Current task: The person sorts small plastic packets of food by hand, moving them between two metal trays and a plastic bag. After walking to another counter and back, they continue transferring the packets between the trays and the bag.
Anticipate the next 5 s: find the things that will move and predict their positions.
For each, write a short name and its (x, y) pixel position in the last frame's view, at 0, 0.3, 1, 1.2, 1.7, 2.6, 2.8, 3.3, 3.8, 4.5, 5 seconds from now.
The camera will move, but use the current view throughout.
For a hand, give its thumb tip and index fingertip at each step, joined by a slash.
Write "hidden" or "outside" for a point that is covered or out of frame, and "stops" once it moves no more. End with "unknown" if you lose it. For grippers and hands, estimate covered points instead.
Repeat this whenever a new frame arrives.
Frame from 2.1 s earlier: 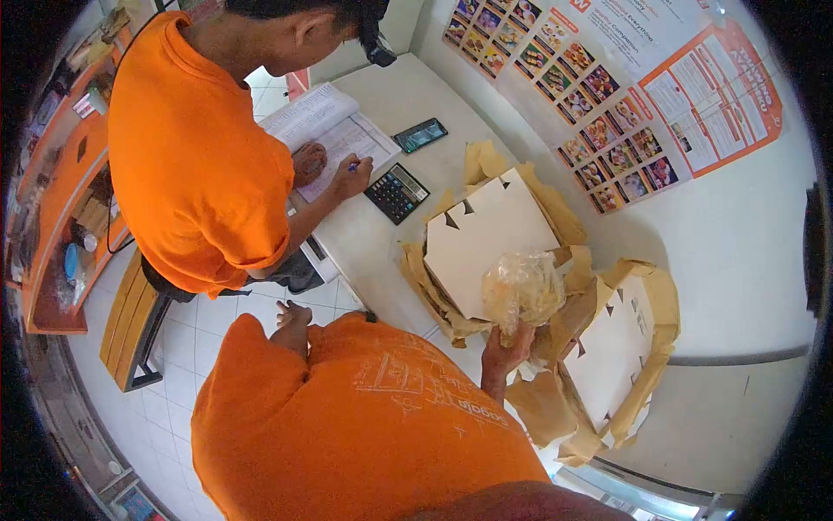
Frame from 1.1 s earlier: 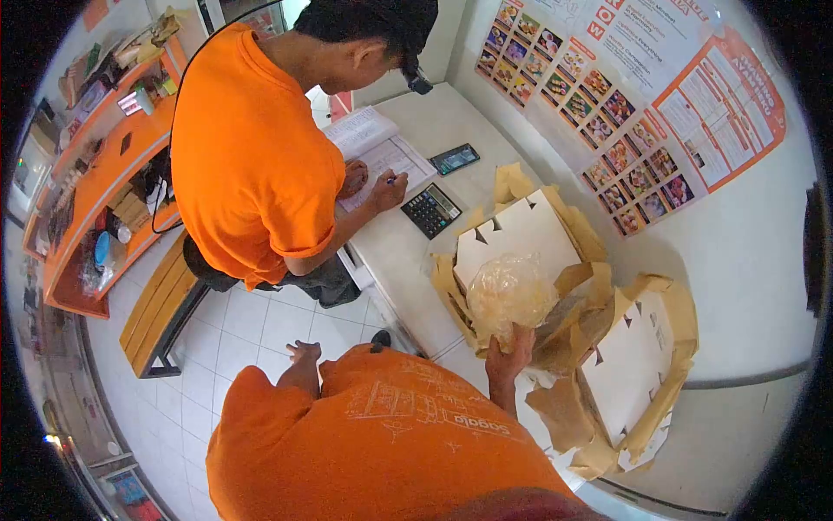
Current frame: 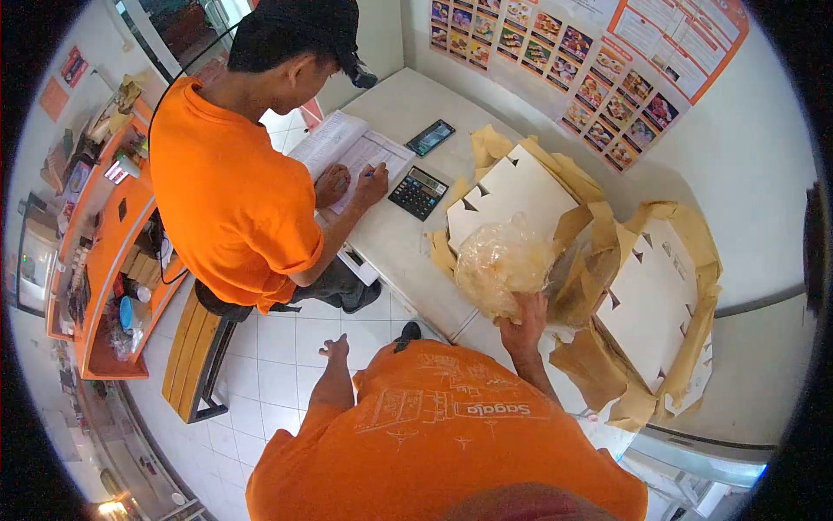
crumpled clear plastic bag: (504, 267) (490, 272) (494, 279) (489, 284) (486, 283) (480, 289) (487, 288) (497, 297) (495, 319) (442, 339) (353, 394)
left hand: (344, 339)/(342, 337) (347, 351)/(349, 348) (354, 362)/(351, 358) (357, 363)/(346, 358) (346, 382)/(315, 386) (369, 386)/(342, 385) (366, 382)/(342, 384) (358, 367)/(332, 366) (348, 372)/(322, 367) (331, 397)/(308, 398) (313, 443)/(292, 443)
right hand: (505, 313)/(512, 295) (501, 315)/(504, 300) (501, 323)/(506, 307) (498, 328)/(503, 311) (497, 325)/(500, 311) (490, 328)/(493, 316) (495, 329)/(501, 313) (502, 336)/(508, 324) (497, 358)/(504, 348) (454, 379)/(457, 370) (378, 427)/(374, 422)

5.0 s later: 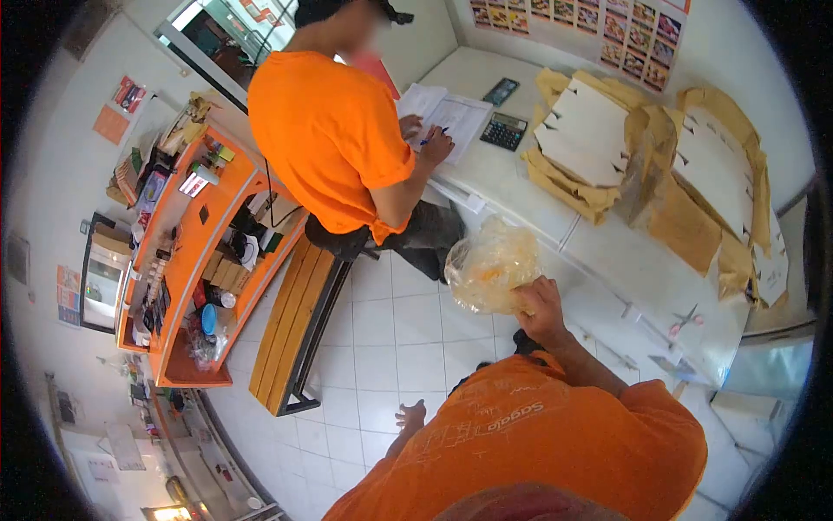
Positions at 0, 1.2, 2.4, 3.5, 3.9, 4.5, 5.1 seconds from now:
crumpled clear plastic bag: (492, 267) (524, 170) (515, 196) (510, 222) (445, 301) (351, 459) (265, 499)
left hand: (424, 400)/(399, 406) (465, 349)/(442, 367) (466, 371)/(447, 386) (466, 386)/(446, 402) (468, 426)/(455, 443) (448, 503)/(446, 514) outside
right hand: (518, 306)/(516, 292) (558, 197)/(551, 181) (554, 221)/(547, 205) (552, 241)/(542, 228) (493, 306)/(481, 298) (387, 457)/(376, 458) (274, 487)/(266, 491)

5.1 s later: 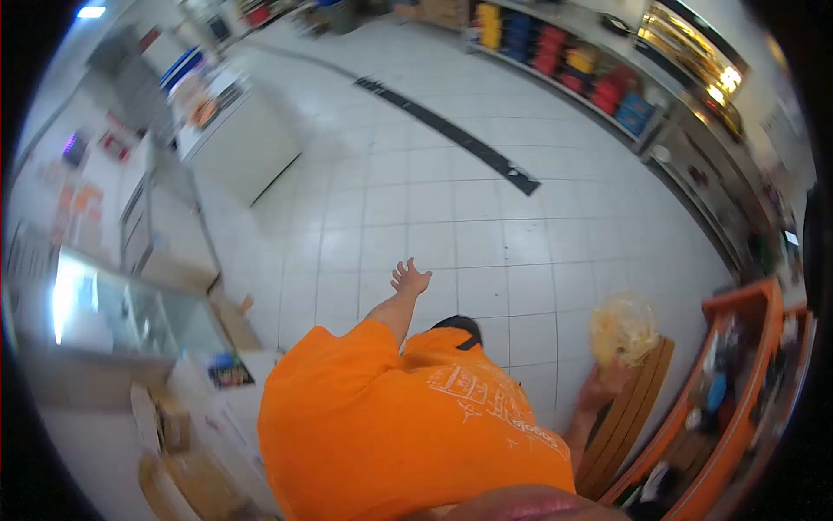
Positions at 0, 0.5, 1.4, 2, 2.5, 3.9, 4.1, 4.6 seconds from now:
crumpled clear plastic bag: (622, 331) (672, 202) (784, 262) (779, 229) (769, 277) hidden hidden hidden
left hand: (428, 276)/(407, 260) (430, 298)/(405, 298) (686, 220)/(678, 205) (716, 189)/(710, 180) (737, 199)/(730, 189) (642, 195)/(630, 201) (648, 216)/(639, 217) (498, 174)/(492, 173)
right hand: (601, 362)/(614, 354) (667, 233)/(676, 221) (776, 269)/(782, 268) (774, 236)/(778, 235) (766, 269)/(769, 277) (663, 157)/(665, 160) (613, 122)/(615, 123) (524, 98)/(523, 102)

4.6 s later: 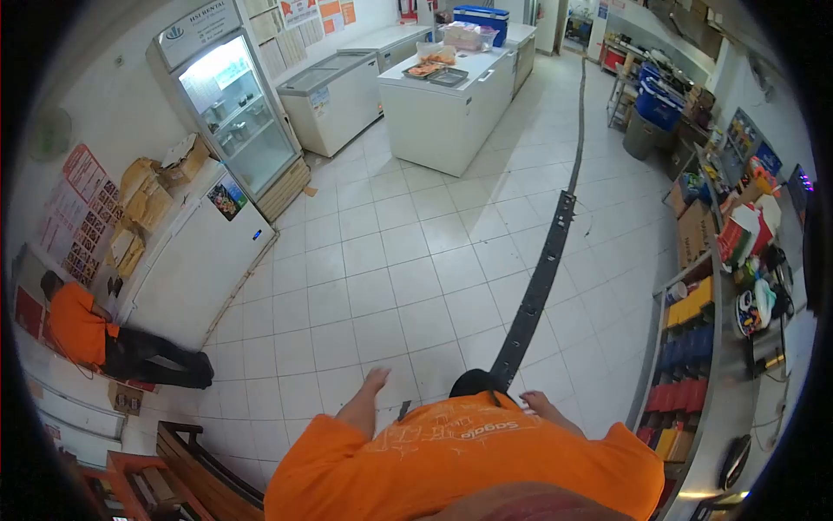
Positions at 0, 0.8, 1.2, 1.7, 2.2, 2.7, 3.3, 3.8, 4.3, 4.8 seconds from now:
small orange food packet: hidden hidden hidden hidden (419, 62) (421, 67) (423, 72) (445, 72) stops
bunch of orange food packets: hidden hidden (433, 66) (433, 66) (433, 66) (433, 66) (433, 66) (433, 66) (430, 69) (450, 76)
left hand: (385, 376)/(390, 370) (363, 252)/(363, 256) (368, 131)/(363, 136) (393, 78)/(390, 79) (410, 64)/(412, 60) (414, 64)/(415, 63) (403, 60)/(404, 63) stops
right hand: (520, 396)/(519, 395) (446, 123)/(449, 121) (420, 74)/(424, 67) (415, 69)/(416, 63) (442, 65)/(446, 65) (420, 71)/(424, 62) (420, 67)/(424, 68) (436, 64)/(445, 59) (423, 67)/(426, 66) (448, 69)/(456, 66)

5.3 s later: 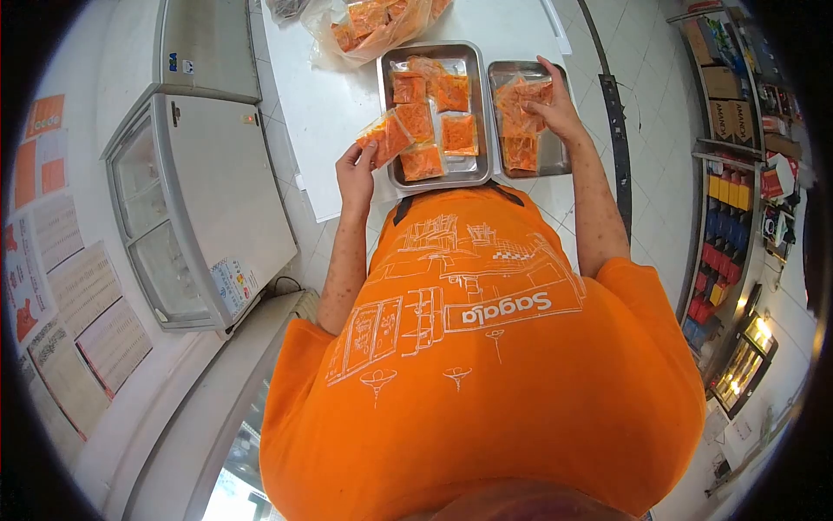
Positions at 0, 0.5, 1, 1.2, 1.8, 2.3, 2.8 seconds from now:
small orange food packet: (385, 138) (404, 139) (437, 164) (440, 169) (430, 166) stops
bunch of orange food packets: (521, 103) (510, 106) (448, 125) (417, 125) (440, 118) (516, 112) (585, 106)
small orange food packet: (409, 87) (409, 87) (409, 87) (409, 87) (409, 87) (399, 112) (433, 138)
left hand: (371, 143)/(376, 139) (388, 148)/(394, 146) (426, 180)/(429, 171) (424, 184)/(429, 172) (396, 119)/(393, 103) (386, 110)/(381, 110) (420, 133)/(412, 131)
right hand: (528, 105)/(538, 60) (519, 103)/(532, 56) (450, 127)/(419, 92) (418, 133)/(383, 104) (443, 133)/(440, 98) (519, 108)/(525, 96) (594, 98)/(594, 88)

